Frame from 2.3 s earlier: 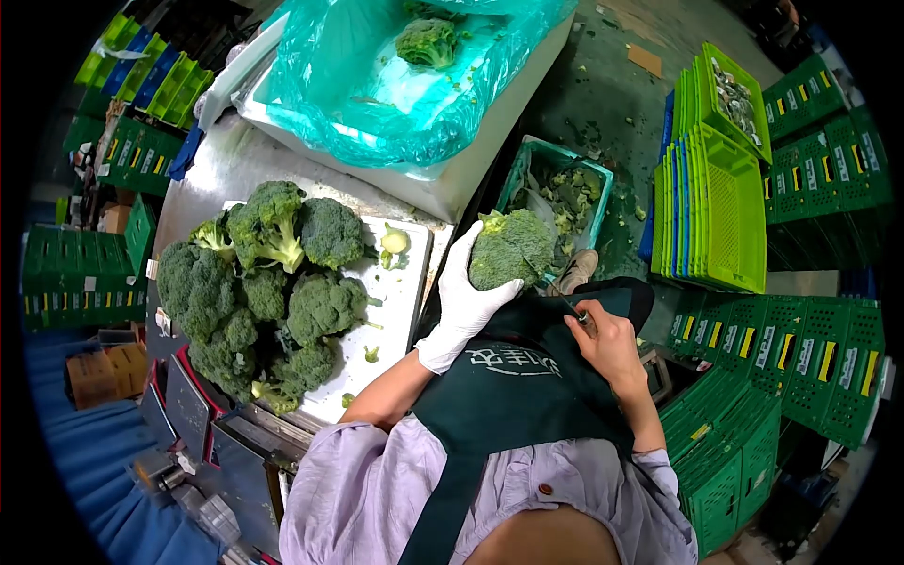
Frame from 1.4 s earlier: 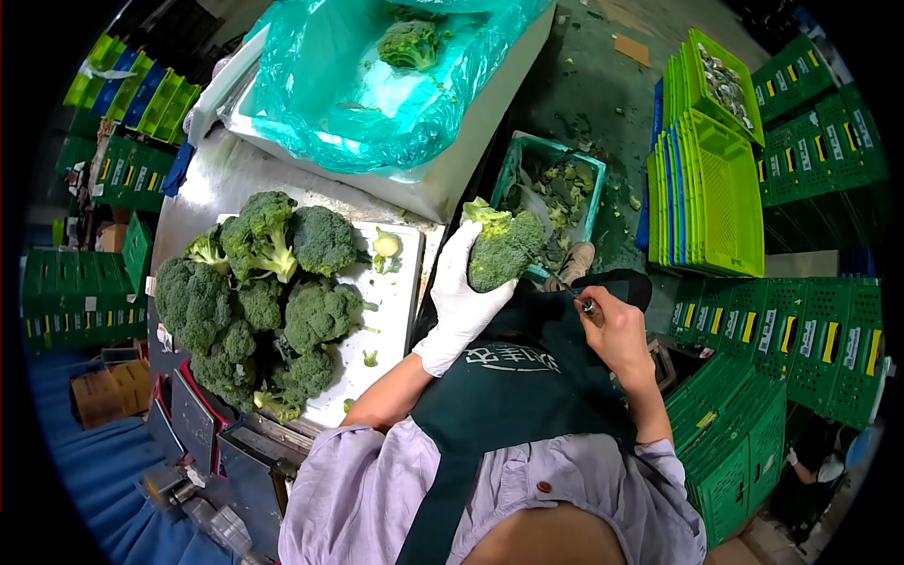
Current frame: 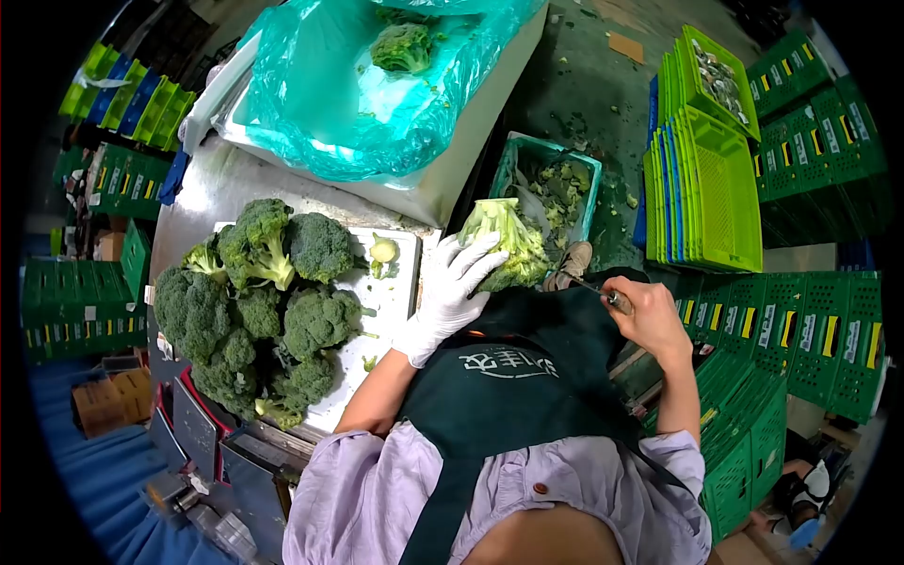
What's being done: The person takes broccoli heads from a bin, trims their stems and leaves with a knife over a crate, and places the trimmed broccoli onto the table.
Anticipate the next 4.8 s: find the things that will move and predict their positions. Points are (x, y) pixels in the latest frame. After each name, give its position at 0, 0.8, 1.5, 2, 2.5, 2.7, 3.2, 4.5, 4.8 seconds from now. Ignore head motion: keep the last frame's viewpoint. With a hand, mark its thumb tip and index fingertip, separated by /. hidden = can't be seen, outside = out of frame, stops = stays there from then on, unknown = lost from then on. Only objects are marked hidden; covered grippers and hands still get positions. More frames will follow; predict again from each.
large broccoli head: (504, 247) (507, 247) (497, 238) (509, 242) (530, 246) (532, 245) (531, 238) (363, 378) (363, 378)
kitchen knife: (589, 287) (611, 276) (623, 263) (618, 269) (588, 213) (595, 210) (592, 212) (453, 235) (493, 219)
left hand: (479, 289)/(504, 254) (480, 272)/(515, 253) (472, 269)/(477, 204) (477, 254)/(488, 216) (503, 235)/(507, 234) (482, 228)/(502, 237) (476, 229)/(495, 230) (293, 416)/(274, 394) (253, 334)/(239, 319)
right hand: (612, 303)/(612, 287) (625, 276)/(630, 262) (623, 273)/(628, 261) (615, 275)/(619, 263) (558, 251)/(562, 246) (572, 238)/(573, 251) (573, 233)/(577, 248) (456, 297)/(459, 285) (485, 282)/(485, 269)

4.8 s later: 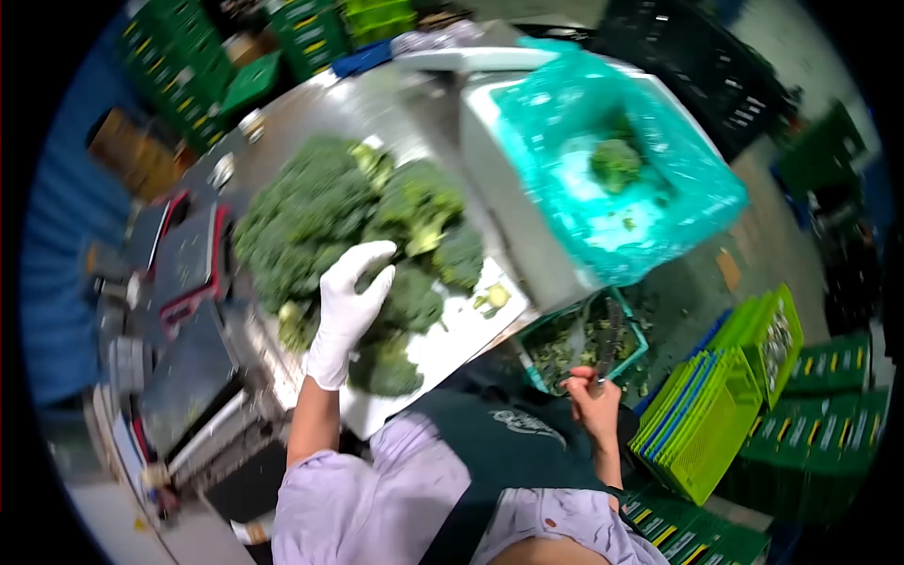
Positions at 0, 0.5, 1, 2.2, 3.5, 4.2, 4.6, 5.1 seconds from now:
kitchen knife: (607, 346) (640, 365) (643, 403) (697, 351) (666, 390) (630, 374) (643, 382) (636, 376)
small broccoli head: (614, 164) (614, 164) (622, 170) (709, 229) (671, 330) (645, 329) stops
left hand: (390, 270)/(391, 248) (619, 169)/(627, 148) (624, 179)/(631, 147) (716, 205)/(715, 203) (656, 344)/(680, 300) (634, 339)/(656, 306) (628, 335)/(643, 298) (632, 334)/(653, 298)
right hand: (570, 382)/(573, 372) (606, 387)/(606, 383) (612, 410)/(610, 411) (680, 379)/(691, 376) (657, 405)/(666, 401) (629, 392)/(634, 391) (631, 412)/(640, 407) (640, 410)/(646, 405)

